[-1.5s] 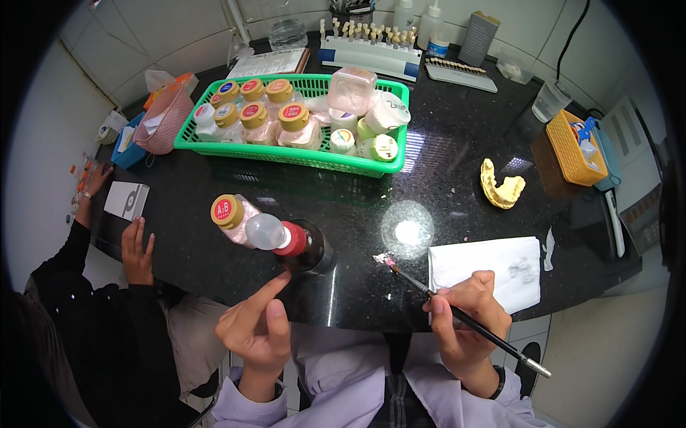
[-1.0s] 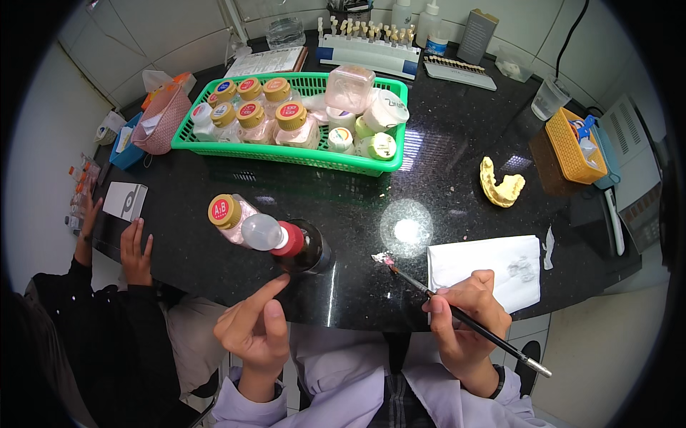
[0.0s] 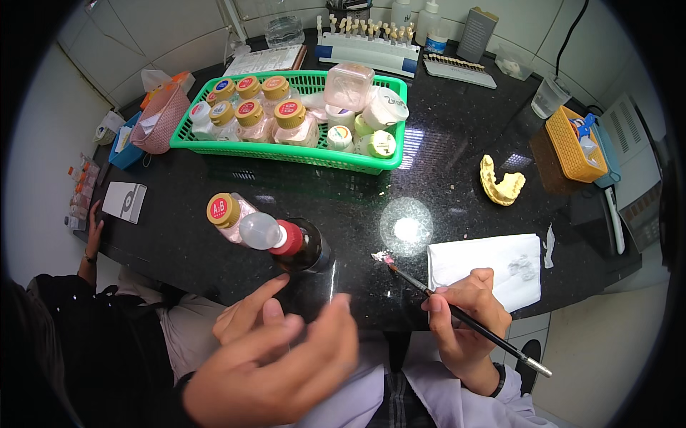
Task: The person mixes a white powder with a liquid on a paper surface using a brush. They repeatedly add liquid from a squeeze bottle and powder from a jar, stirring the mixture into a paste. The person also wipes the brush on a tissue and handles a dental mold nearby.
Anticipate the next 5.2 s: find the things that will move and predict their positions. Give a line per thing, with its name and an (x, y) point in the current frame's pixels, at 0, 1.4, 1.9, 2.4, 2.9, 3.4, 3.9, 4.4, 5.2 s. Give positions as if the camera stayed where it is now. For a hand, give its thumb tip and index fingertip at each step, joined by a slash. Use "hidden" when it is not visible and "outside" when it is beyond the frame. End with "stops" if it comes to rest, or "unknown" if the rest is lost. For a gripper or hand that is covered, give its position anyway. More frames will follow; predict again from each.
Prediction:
thin black brush: hidden (477, 322) (528, 315) (552, 296) (655, 183) (589, 95) (592, 184) (555, 237) (592, 265)
left hand: (331, 345)/(326, 321) (291, 292)/(295, 281) (416, 360)/(418, 356) (413, 354)/(409, 351) (403, 345)/(400, 344) (402, 345)/(399, 343) (406, 365)/(412, 361) (448, 347)/(464, 316) (453, 344)/(468, 316)

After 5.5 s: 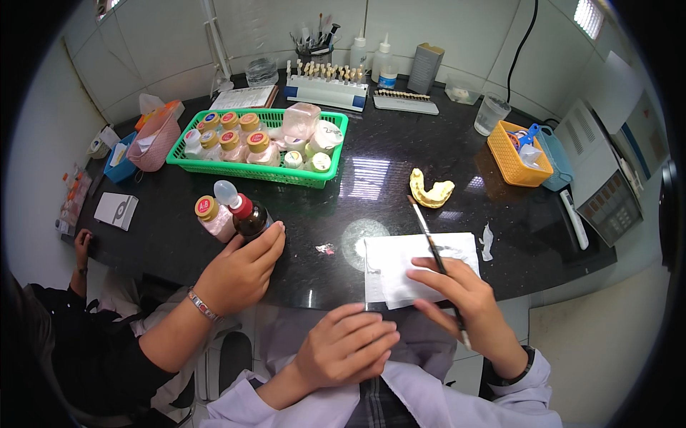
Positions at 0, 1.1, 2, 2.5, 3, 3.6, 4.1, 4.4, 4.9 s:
thin black brush: (441, 267) (363, 246) (357, 256) (359, 271) (438, 265) (504, 234) (501, 244) (498, 253) (504, 257)
white folded tissue: (420, 269) (409, 271) (407, 270) (411, 268) (413, 271) (456, 275) (439, 280) (427, 279) (430, 274)
left hand: (382, 348)/(394, 337) (349, 362)/(346, 357) (343, 361)/(339, 353) (346, 358)/(346, 353) (351, 362)/(351, 357) (437, 294)/(428, 276) (420, 282)/(419, 282) (408, 265)/(407, 267) (403, 258)/(399, 262)
right hand: (425, 302)/(418, 272) (345, 259)/(339, 243) (344, 269)/(344, 260) (356, 295)/(349, 281) (413, 290)/(409, 282) (507, 236)/(498, 227) (504, 237)/(476, 232) (493, 242)/(470, 231) (487, 258)/(480, 237)

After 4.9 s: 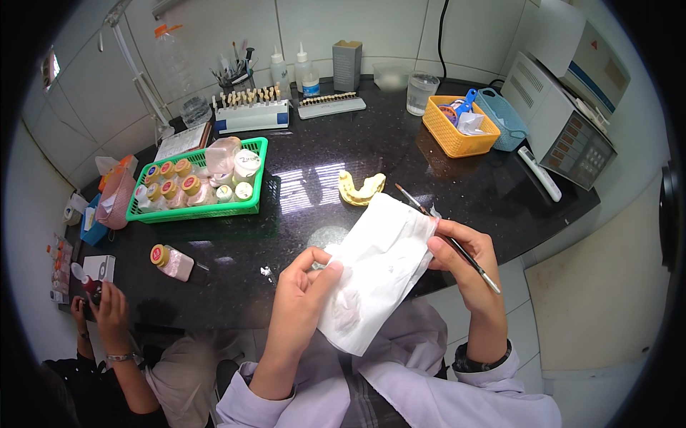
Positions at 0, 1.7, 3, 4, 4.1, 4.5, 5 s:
thin black brush: (449, 238) (433, 250) (448, 235) (434, 263) (446, 256) (441, 259) (445, 241)
white folded tissue: (374, 272) (358, 291) (367, 263) stops
left hand: (339, 263)/(338, 267) (374, 289)/(336, 266) (362, 279)/(364, 261) (352, 291)/(360, 278) stops
right hand: (427, 244)/(419, 223) (385, 283)/(412, 260) (418, 248)/(431, 246) (417, 284)/(408, 265) (422, 280)/(414, 259) (422, 275)/(412, 259) (432, 256)/(444, 237)

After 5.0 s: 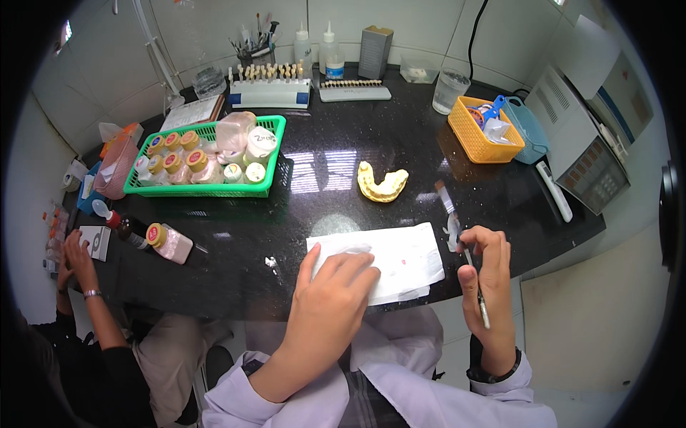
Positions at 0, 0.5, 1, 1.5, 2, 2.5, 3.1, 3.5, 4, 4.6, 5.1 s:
thin black brush: (465, 253) (486, 271) (536, 97) (510, 70) (477, 241) (500, 207) (432, 146) hidden hidden hidden hidden
left hand: (364, 290)/(374, 276) (364, 290)/(374, 277) (362, 295)/(371, 278) (366, 296)/(373, 281) (364, 293)/(372, 279) (364, 296)/(373, 281) (292, 342)/(286, 335) (225, 324)/(224, 315) (237, 320)/(231, 314) unknown
right hand: (451, 266)/(464, 247) (473, 270)/(473, 264) (530, 95)/(526, 96) (508, 68)/(503, 70) (478, 236)/(474, 234) (496, 213)/(492, 207) (444, 155)/(425, 142) (342, 36)/(355, 30) (337, 38)/(352, 37) (329, 42)/(343, 38) (306, 40)/(317, 39)

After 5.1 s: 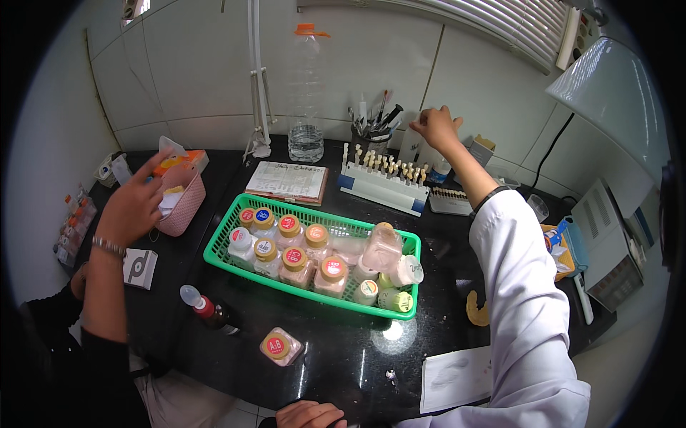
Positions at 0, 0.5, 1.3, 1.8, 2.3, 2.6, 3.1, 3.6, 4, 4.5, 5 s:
white squeeze bottle labeled Shelly: (412, 143) (407, 132) (496, 193) (485, 364) (482, 399) (479, 396) (480, 391) (474, 386) (470, 384) (474, 386) (448, 407)
small white nozzle cap: (420, 117) (423, 108) (544, 145) (579, 330) (578, 372) (562, 350) (561, 345) (549, 337) (541, 334) (532, 354) outside
left hand: (344, 417)/(339, 413) (344, 416)/(338, 411) (333, 407)/(328, 405) (448, 394)/(428, 353) (461, 420)/(449, 387) (458, 418)/(448, 387) (460, 412)/(449, 386) (457, 406)/(440, 382) (458, 406)/(443, 380) (452, 401)/(426, 366) (430, 426)/(422, 402)
right hand: (411, 126)/(420, 128) (412, 120)/(425, 118) (497, 149)/(502, 152) (490, 308)/(507, 296) (503, 344)/(492, 333) (500, 360)/(469, 333) (508, 359)/(471, 346) (502, 355)/(462, 349) (485, 386)/(453, 352) (462, 412)/(447, 364) outside/(432, 399)

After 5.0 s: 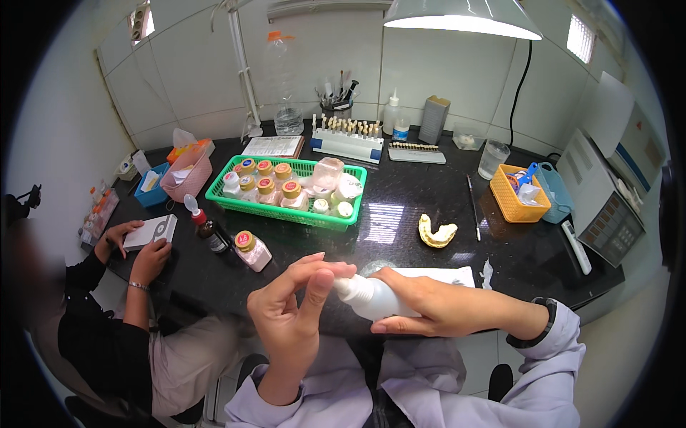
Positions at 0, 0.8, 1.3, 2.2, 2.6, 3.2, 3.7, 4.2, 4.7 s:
white squeeze bottle labeled Shelly: (384, 300) (376, 306) (380, 331) (424, 399) (398, 327) (391, 320) (427, 262) stops
small white nozzle cap: (336, 284) (326, 288) (330, 292) (241, 299) (285, 287) (311, 283) (289, 283) (286, 276) (285, 275)
left hand: (330, 270)/(339, 267) (312, 275)/(323, 270) (344, 292)/(360, 291) (213, 301)/(249, 281) (270, 283)/(296, 275) (305, 272)/(323, 277) (284, 273)/(299, 277) (279, 265)/(296, 271) (278, 264)/(295, 271)
right hand: (375, 335)/(372, 296) (357, 335)/(375, 281) (375, 360)/(364, 321) (388, 407)/(393, 367) (373, 365)/(385, 307) (381, 344)/(388, 307) (425, 284)/(432, 257) (420, 283)/(424, 258) (420, 283)/(423, 258)

